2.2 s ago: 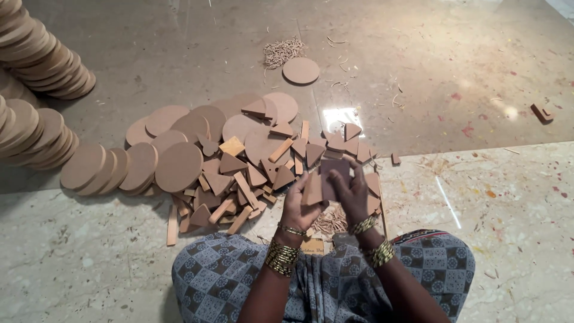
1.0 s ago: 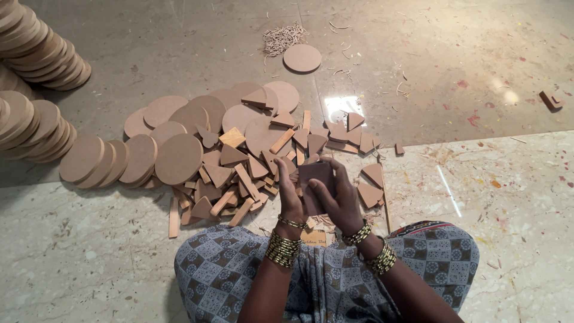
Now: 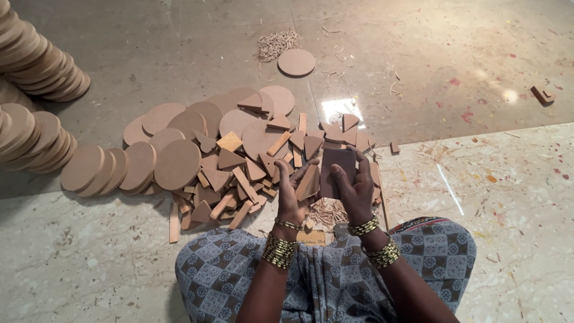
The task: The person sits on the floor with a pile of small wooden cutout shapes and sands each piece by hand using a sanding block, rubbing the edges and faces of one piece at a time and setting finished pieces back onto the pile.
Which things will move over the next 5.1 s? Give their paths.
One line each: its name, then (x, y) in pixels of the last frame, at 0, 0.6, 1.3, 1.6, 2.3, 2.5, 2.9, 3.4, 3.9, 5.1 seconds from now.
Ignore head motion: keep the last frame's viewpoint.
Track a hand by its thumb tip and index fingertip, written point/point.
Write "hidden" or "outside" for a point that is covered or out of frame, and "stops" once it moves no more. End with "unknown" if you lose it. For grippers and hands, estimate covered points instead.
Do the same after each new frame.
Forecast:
dark sandpaper block: (337, 172) (314, 186) (323, 185) (325, 188) (331, 178) (317, 191) (335, 177) (329, 181) (302, 194) (298, 139)
triangular wooden piece: (309, 183) hidden hidden hidden (307, 185) (303, 194) (309, 184) (308, 187) hidden (223, 184)
left hand: (276, 162)/(317, 161) (279, 164)/(296, 152) (304, 176)/(293, 147) (297, 175)/(295, 151) (265, 172)/(309, 162) (265, 170)/(312, 163) (263, 172)/(308, 162) (282, 174)/(306, 159) (285, 178)/(298, 175) (273, 147)/(287, 152)
right hand: (335, 166)/(349, 148) (316, 177)/(321, 156) (324, 177)/(325, 164) (326, 179)/(321, 171) (331, 173)/(333, 166) (320, 181)/(323, 173) (332, 174)/(336, 169) (330, 173)/(333, 163) (298, 182)/(302, 180) (287, 129)/(295, 118)

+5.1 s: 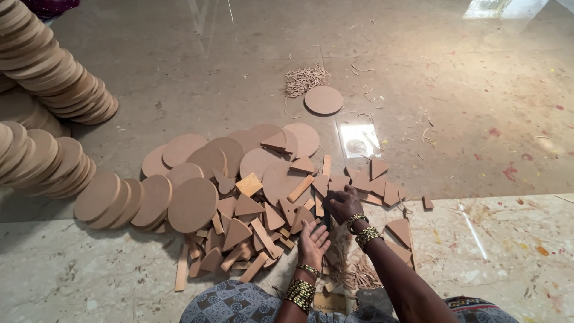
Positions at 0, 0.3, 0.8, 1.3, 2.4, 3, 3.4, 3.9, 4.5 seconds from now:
dark sandpaper block: (330, 205) (335, 218) (345, 260) (362, 281) (387, 291) (368, 302) (366, 308) (362, 316) (375, 284)
triangular wooden piece: hidden hidden hidden (338, 277) (353, 294) (344, 295) (346, 296) stops
left hand: (300, 211)/(315, 213) (299, 219)/(312, 220) (304, 236)/(313, 231) (334, 254)/(346, 244) (343, 271)/(355, 270) (339, 268)/(351, 263) (345, 270)/(354, 261) (334, 267)/(345, 257) (347, 267)/(355, 259)
right hand: (318, 192)/(328, 179) (327, 214)/(337, 201) (336, 245)/(339, 238) (355, 272)/(355, 263) (382, 289)/(401, 251) (365, 296)/(374, 261) (360, 298)/(371, 262) (351, 309)/(363, 273) (369, 277)/(384, 246)

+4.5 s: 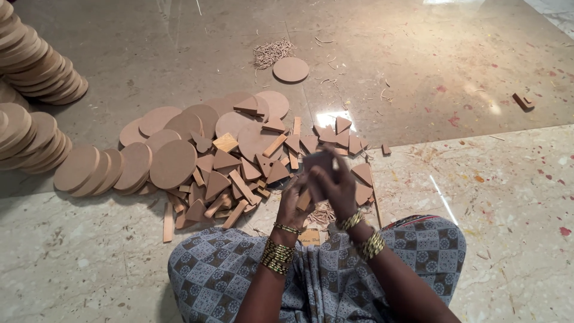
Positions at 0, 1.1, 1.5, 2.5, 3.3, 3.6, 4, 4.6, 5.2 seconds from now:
dark sandpaper block: (320, 173) (327, 160) (324, 162) (324, 156) (305, 179) (342, 149) (325, 173) (329, 171) (328, 163)
triangular wooden piece: (305, 197) (305, 184) (305, 188) (305, 186) (302, 180) (301, 178) (306, 181) (309, 188) (305, 182)
left hand: (301, 171)/(310, 168) (299, 164)/(310, 163) (299, 167)/(308, 164) (300, 165)/(311, 164) (292, 165)/(303, 161) (288, 164)/(297, 163) (296, 171)/(294, 171) (302, 176)/(305, 174) (280, 171)/(301, 166)
right hand: (315, 167)/(326, 143) (320, 154)/(334, 133) (314, 160)/(327, 137) (317, 148)/(330, 126) (301, 178)/(311, 151) (337, 140)/(352, 126) (319, 171)/(318, 165) (324, 165)/(334, 155) (321, 157)/(333, 153)

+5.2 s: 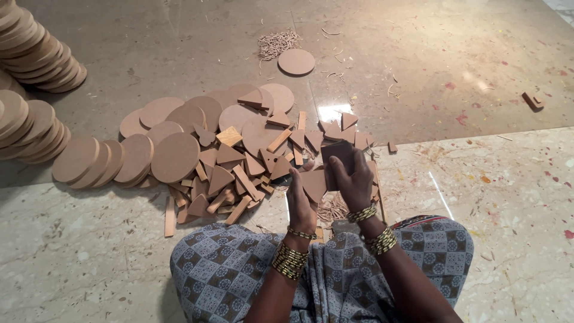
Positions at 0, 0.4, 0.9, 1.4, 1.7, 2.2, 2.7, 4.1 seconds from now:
dark sandpaper block: (338, 165) (343, 163) (327, 169) (321, 165) (317, 173) (327, 166) (311, 182) (308, 185)
left hand: (287, 172)/(309, 166) (293, 171)/(308, 175) (298, 169)/(307, 170) (303, 172)/(307, 185) (306, 175)/(311, 182) (303, 170)/(313, 172) (299, 167)/(310, 169) (295, 172)/(305, 168)
right hand: (331, 158)/(344, 154) (335, 156)/(346, 156) (323, 162)/(334, 156) (316, 161)/(326, 150) (314, 166)/(323, 155) (322, 160)/(331, 152) (310, 179)/(321, 164) (304, 184)/(313, 172)

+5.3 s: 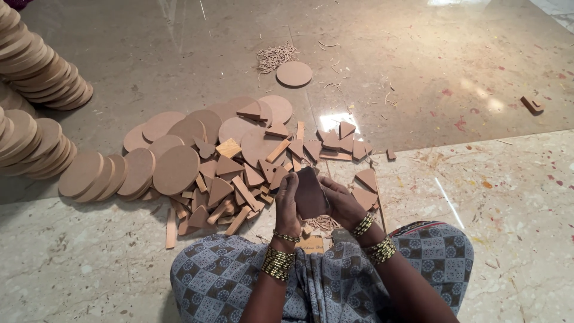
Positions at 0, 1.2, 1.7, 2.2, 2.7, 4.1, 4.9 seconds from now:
dark sandpaper block: (310, 193) (336, 157) hidden hidden hidden (326, 164) hidden
triangular wooden piece: hidden (346, 159) (351, 163) (344, 165) (347, 175) (338, 187) (343, 169)
left hand: (295, 177)/(302, 174) (340, 170)/(344, 150) (344, 188)/(350, 169) (345, 186)/(351, 168) (337, 182)/(340, 164) (321, 175)/(322, 162) (338, 185)/(336, 165)
right hand: (319, 183)/(307, 177) (355, 155)/(340, 145) (358, 155)/(340, 146) (350, 162)/(335, 153) (350, 167)/(336, 165) (340, 170)/(329, 171) (353, 161)/(334, 162)

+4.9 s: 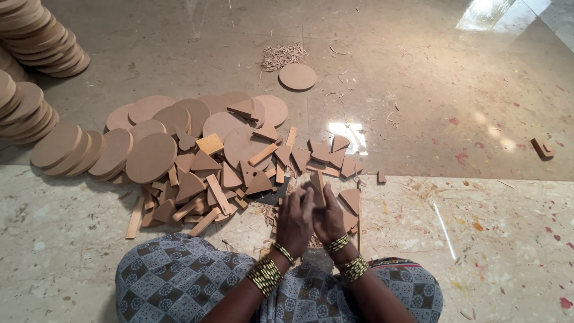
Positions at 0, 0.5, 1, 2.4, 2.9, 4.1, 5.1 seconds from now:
left hand: (308, 208)/(310, 186) (312, 212)/(316, 191) (316, 203)/(316, 182) (316, 212)/(320, 189) (321, 224)/(326, 201) (323, 215)/(326, 192) (323, 226)/(327, 203)
right hand: (330, 184)/(310, 181) (333, 184)/(316, 177) (334, 187)/(320, 181) (327, 189)/(313, 177) (335, 185)/(318, 173) (337, 182)/(319, 170) (340, 183)/(323, 170)

